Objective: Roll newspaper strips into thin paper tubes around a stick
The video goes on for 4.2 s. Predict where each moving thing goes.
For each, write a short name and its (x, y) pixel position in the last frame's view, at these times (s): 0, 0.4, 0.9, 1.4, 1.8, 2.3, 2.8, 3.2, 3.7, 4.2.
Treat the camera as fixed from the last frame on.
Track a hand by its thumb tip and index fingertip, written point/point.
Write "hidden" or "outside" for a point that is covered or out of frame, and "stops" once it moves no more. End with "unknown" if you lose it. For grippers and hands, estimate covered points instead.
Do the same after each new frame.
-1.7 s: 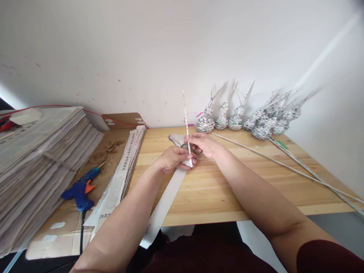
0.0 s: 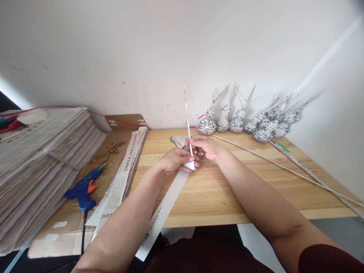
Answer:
newspaper strip rolled into a thin tube: (191, 145) (191, 146) (191, 143) (189, 144) (191, 142) (191, 141) (190, 139) (190, 135) (189, 135) (180, 129)
left hand: (196, 158)/(198, 160) (197, 161)/(201, 162) (197, 160)/(200, 161) (197, 160)/(199, 162) (197, 159)/(200, 160) (196, 159)/(200, 160) (196, 158)/(200, 160) (196, 157)/(199, 158) (196, 157)/(199, 159) (189, 147)/(195, 147)
right hand: (189, 140)/(186, 145) (191, 141)/(188, 147) (189, 140)/(189, 145) (189, 144)/(185, 148) (189, 139)/(188, 144) (189, 139)/(192, 144) (189, 139)/(188, 145) (186, 138)/(185, 143) (186, 140)/(188, 144) (186, 148)/(190, 150)

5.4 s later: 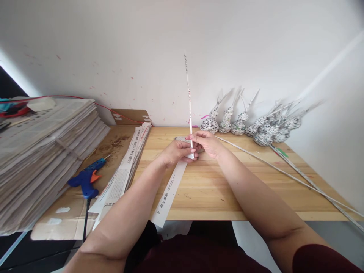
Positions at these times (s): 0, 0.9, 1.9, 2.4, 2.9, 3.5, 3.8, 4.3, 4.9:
newspaper strip rolled into a thin tube: (191, 126) (173, 116) (172, 122) (171, 120) (165, 125) (169, 123) (175, 121) (192, 127) (198, 122)
left hand: (198, 150)/(199, 151) (186, 136)/(184, 137) (186, 138)/(185, 138) (183, 137)/(183, 139) (182, 135)/(180, 137) (185, 136)/(183, 141) (189, 139)/(185, 144) (200, 151)/(196, 153) (198, 151)/(198, 152)
right hand: (190, 136)/(187, 139) (186, 138)/(185, 137) (187, 142)/(185, 141) (187, 145)/(183, 143) (186, 145)/(180, 140) (181, 144)/(184, 147) (186, 141)/(190, 146) (192, 140)/(188, 144) (196, 135)/(191, 139)

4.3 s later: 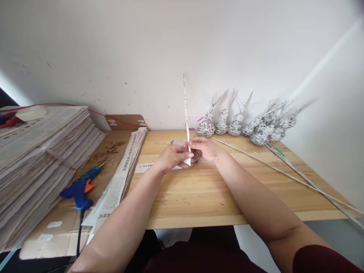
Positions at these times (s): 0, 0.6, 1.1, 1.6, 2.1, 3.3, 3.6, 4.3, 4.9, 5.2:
newspaper strip rolled into a thin tube: (188, 130) (193, 125) (193, 122) (194, 124) (191, 126) (193, 124) (193, 122) (191, 118) (189, 117) (199, 115)
left hand: (196, 154)/(193, 156) (195, 155)/(195, 156) (196, 157)/(196, 158) (195, 161)/(195, 161) (195, 161)/(195, 161) (195, 161)/(193, 160) (195, 161)/(194, 159) (195, 160)/(195, 158) (195, 161)/(196, 158) (195, 164)/(196, 162)
right hand: (188, 144)/(184, 147) (192, 139)/(187, 143) (190, 142)/(188, 145) (190, 147)/(192, 149) (190, 149)/(192, 150) (188, 146)/(191, 147) (191, 147)/(188, 150) (190, 146)/(189, 150) (188, 148)/(190, 151) (191, 152)/(187, 152)

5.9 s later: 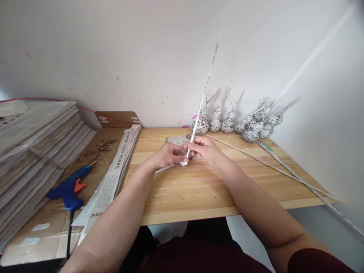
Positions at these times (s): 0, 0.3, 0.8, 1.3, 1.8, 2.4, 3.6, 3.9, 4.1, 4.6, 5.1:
newspaper strip rolled into a thin tube: (200, 112) (199, 109) (219, 106) (253, 128) (235, 140) (225, 158) (227, 159) (227, 160) (228, 160) (227, 159) (237, 170)
left hand: (190, 162)/(191, 159) (190, 160)/(191, 158) (185, 147)/(182, 142) (188, 144)/(189, 144) (186, 139)/(186, 137) (186, 141)/(185, 142) (187, 147)/(186, 146) (187, 148)/(185, 147) (188, 149)/(185, 147) (186, 150)/(184, 147) (184, 151)/(184, 147)
right hand: (187, 145)/(185, 148) (186, 148)/(186, 149) (185, 146)/(189, 144) (196, 132)/(200, 133) (188, 139)/(191, 140) (187, 147)/(185, 145) (191, 147)/(189, 145) (191, 148)/(189, 147) (190, 149)/(189, 149) (189, 151)/(188, 150) (187, 152)/(187, 152)

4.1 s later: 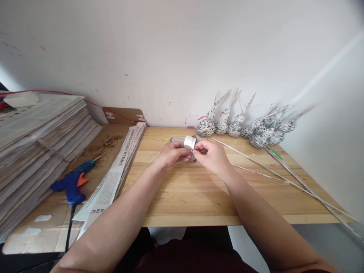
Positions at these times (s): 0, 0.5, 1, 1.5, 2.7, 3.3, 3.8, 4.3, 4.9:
newspaper strip rolled into a thin tube: (235, 166) (234, 165) (244, 178) (248, 181) (233, 168) (240, 178) (244, 181) (232, 170) (231, 166)
left hand: (193, 152)/(190, 149) (191, 153)/(189, 149) (189, 153)/(189, 149) (191, 151)/(192, 148) (188, 145)/(187, 141) (188, 143)/(187, 142) (187, 141)/(187, 141) stops

